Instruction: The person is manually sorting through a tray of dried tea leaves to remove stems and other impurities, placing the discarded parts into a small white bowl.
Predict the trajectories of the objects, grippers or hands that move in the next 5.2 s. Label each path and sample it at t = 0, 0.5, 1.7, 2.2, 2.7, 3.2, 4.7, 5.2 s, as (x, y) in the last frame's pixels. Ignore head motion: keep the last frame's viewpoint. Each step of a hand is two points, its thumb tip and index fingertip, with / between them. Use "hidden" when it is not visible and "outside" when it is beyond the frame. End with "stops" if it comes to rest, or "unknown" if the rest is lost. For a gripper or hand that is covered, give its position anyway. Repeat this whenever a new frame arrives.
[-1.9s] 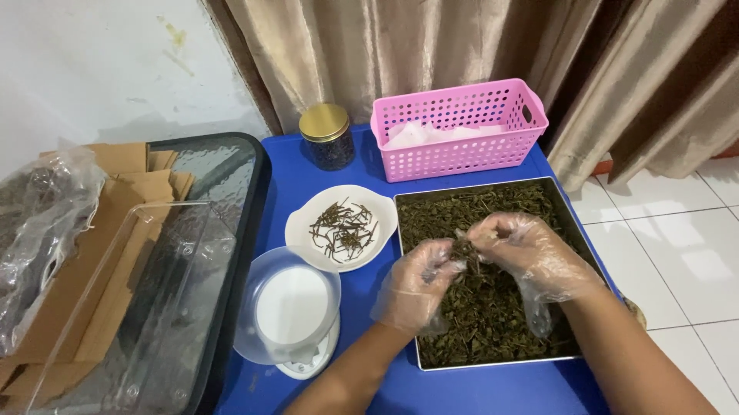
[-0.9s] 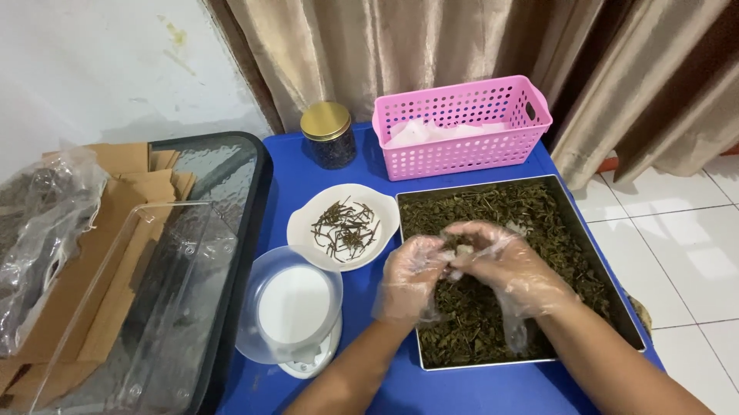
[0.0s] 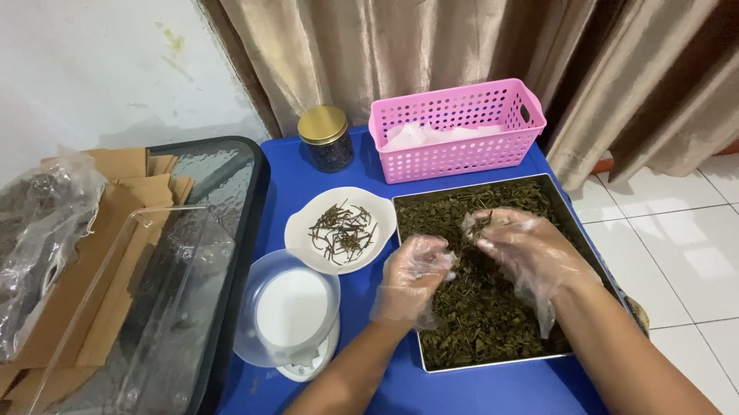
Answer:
pinch of dried tea leaves and stems: (477, 227) (497, 210) hidden hidden hidden hidden hidden hidden
left hand: (456, 262)/(448, 244) (457, 268)/(454, 253) (443, 268)/(458, 278) (436, 286)/(456, 266) (448, 278)/(451, 252) (446, 261)/(445, 244) (444, 268)/(447, 254) (453, 263)/(446, 244)
right hand: (481, 239)/(467, 213) (503, 212)/(500, 195) (394, 177)/(387, 194) (497, 251)/(516, 271) (478, 272)/(467, 258) (492, 244)/(486, 239) (468, 254)/(462, 248) (454, 271)/(436, 255)

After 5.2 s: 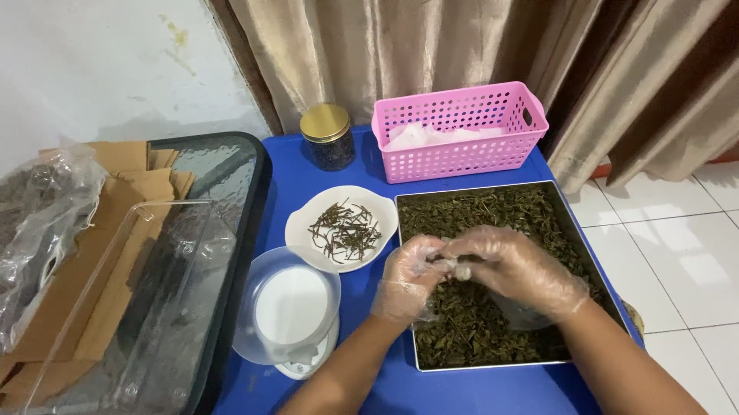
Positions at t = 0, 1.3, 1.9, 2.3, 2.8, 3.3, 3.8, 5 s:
left hand: (456, 264)/(449, 245) (444, 261)/(456, 245) (465, 279)/(453, 242) (465, 274)/(453, 246) (460, 267)/(454, 250) (459, 272)/(450, 248) (459, 266)/(452, 252) (448, 255)/(440, 242)
right hand: (457, 272)/(440, 255) (456, 286)/(451, 270) (471, 259)/(462, 243) (463, 266)/(459, 250) (476, 245)/(466, 253) (458, 256)/(455, 253) (482, 235)/(480, 229) (492, 237)/(482, 230)

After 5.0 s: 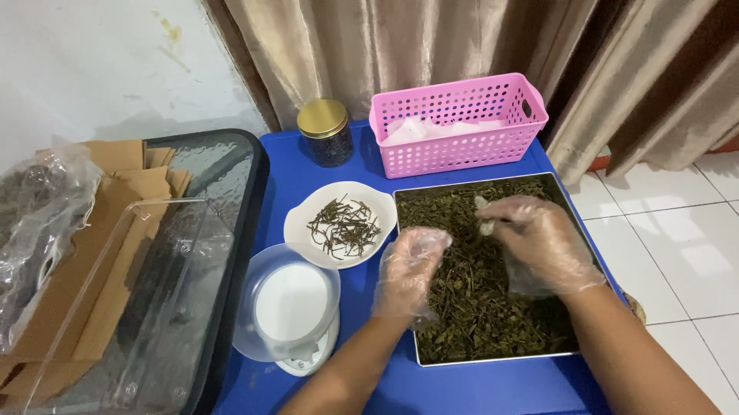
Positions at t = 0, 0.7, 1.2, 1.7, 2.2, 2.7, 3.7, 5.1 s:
pinch of dried tea leaves and stems: hidden hidden (456, 257) (464, 248) (469, 249) (465, 243) (464, 249) (458, 252)
left hand: (445, 250)/(436, 236) (467, 280)/(464, 251) (466, 275)/(462, 245) (466, 274)/(459, 248) (468, 266)/(464, 255) (465, 258)/(458, 244) (452, 266)/(453, 246) (451, 259)/(444, 244)
right hand: (488, 230)/(478, 223) (481, 249)/(474, 241) (462, 267)/(458, 265) (480, 249)/(468, 245) (485, 236)/(473, 236) (474, 244)/(457, 234) (460, 273)/(447, 247) (469, 255)/(467, 255)

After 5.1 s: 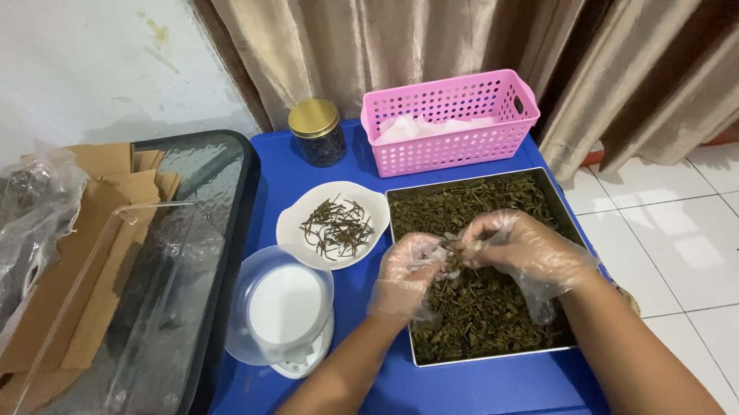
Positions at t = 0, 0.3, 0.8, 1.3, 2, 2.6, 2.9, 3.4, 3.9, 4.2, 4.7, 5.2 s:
pinch of dried tea leaves and stems: (451, 250) (450, 246) (448, 245) (464, 226) (449, 208) hidden hidden hidden hidden hidden hidden hidden
left hand: (445, 257)/(437, 242) (448, 256)/(439, 237) (445, 257)/(430, 237) (440, 253)/(432, 236) (470, 292)/(465, 277) (466, 298)/(470, 270) (446, 305)/(456, 294) (448, 303)/(458, 296) (447, 303)/(461, 294) (446, 301)/(460, 283) (458, 291)/(453, 236) (444, 273)/(453, 247)
right hand: (462, 253)/(460, 254) (468, 237)/(464, 242) (454, 254)/(456, 250) (468, 231)/(465, 231) (456, 206)/(455, 204) (347, 156)/(326, 167) (383, 203)/(384, 205) (526, 201)/(532, 210) (463, 232)/(483, 202) (483, 245)/(470, 244) (502, 280)/(454, 240) (485, 277)/(470, 268)

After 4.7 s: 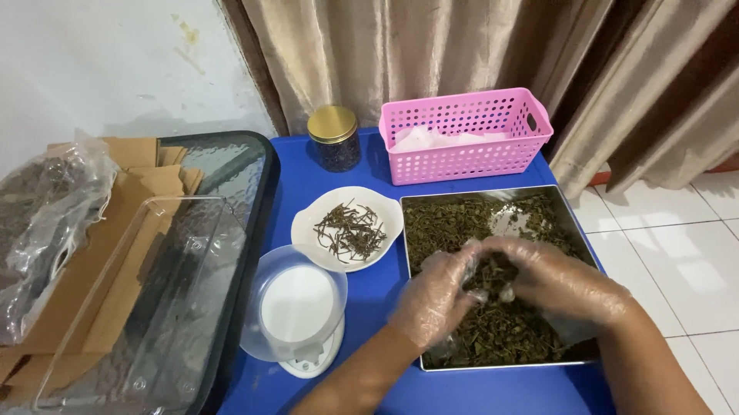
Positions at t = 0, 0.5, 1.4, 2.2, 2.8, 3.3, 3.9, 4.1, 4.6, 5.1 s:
pinch of dried tea leaves and stems: hidden hidden hidden hidden hidden hidden (509, 266) (490, 268) (490, 267) (490, 257)
left hand: (473, 296)/(473, 242) (461, 277)/(471, 253) (496, 334)/(485, 272) (492, 303)/(476, 259) (474, 278)/(466, 260) (497, 269)/(482, 286) (492, 301)/(496, 255) (478, 297)/(481, 263) (471, 274)/(472, 266) (479, 274)/(475, 255)
right hand: (518, 287)/(472, 246) (503, 282)/(489, 273) (516, 313)/(527, 251) (545, 251)/(534, 242) (544, 242)/(537, 233) (522, 287)/(524, 249) (520, 271)/(515, 256) (497, 274)/(491, 255) (487, 276)/(482, 248) (505, 257)/(500, 236)

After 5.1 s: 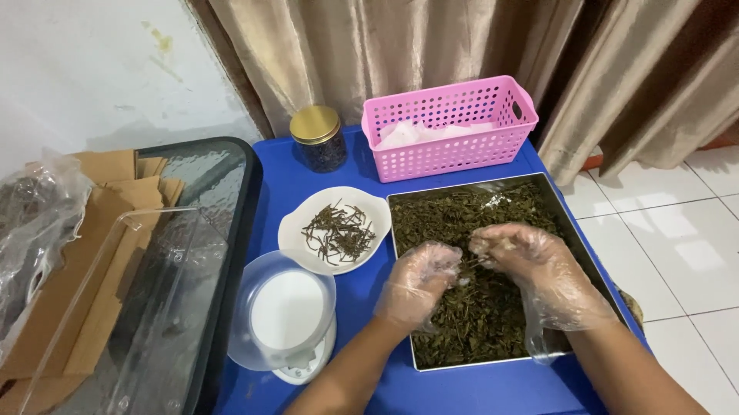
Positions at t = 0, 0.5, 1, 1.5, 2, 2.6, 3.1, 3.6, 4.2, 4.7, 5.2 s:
pinch of dried tea leaves and stems: (475, 252) (470, 258) (467, 263) (458, 254) (465, 260) (462, 258) (462, 257) (455, 268) (393, 209) hidden hidden
left hand: (465, 270)/(461, 251) (456, 272)/(452, 250) (456, 267)/(451, 249) (450, 271)/(444, 240) (460, 276)/(454, 247) (457, 276)/(452, 242) (460, 277)/(456, 244) (465, 276)/(458, 248) (468, 303)/(471, 293) (453, 293)/(466, 288) (442, 277)/(450, 273)
right hand: (488, 252)/(483, 231) (487, 245)/(480, 236) (479, 266)/(482, 259) (499, 250)/(498, 244) (477, 270)/(473, 260) (485, 271)/(472, 262) (485, 264)/(472, 257) (473, 282)/(462, 273) (402, 218)/(390, 208) (372, 186)/(379, 205) (476, 290)/(463, 245)

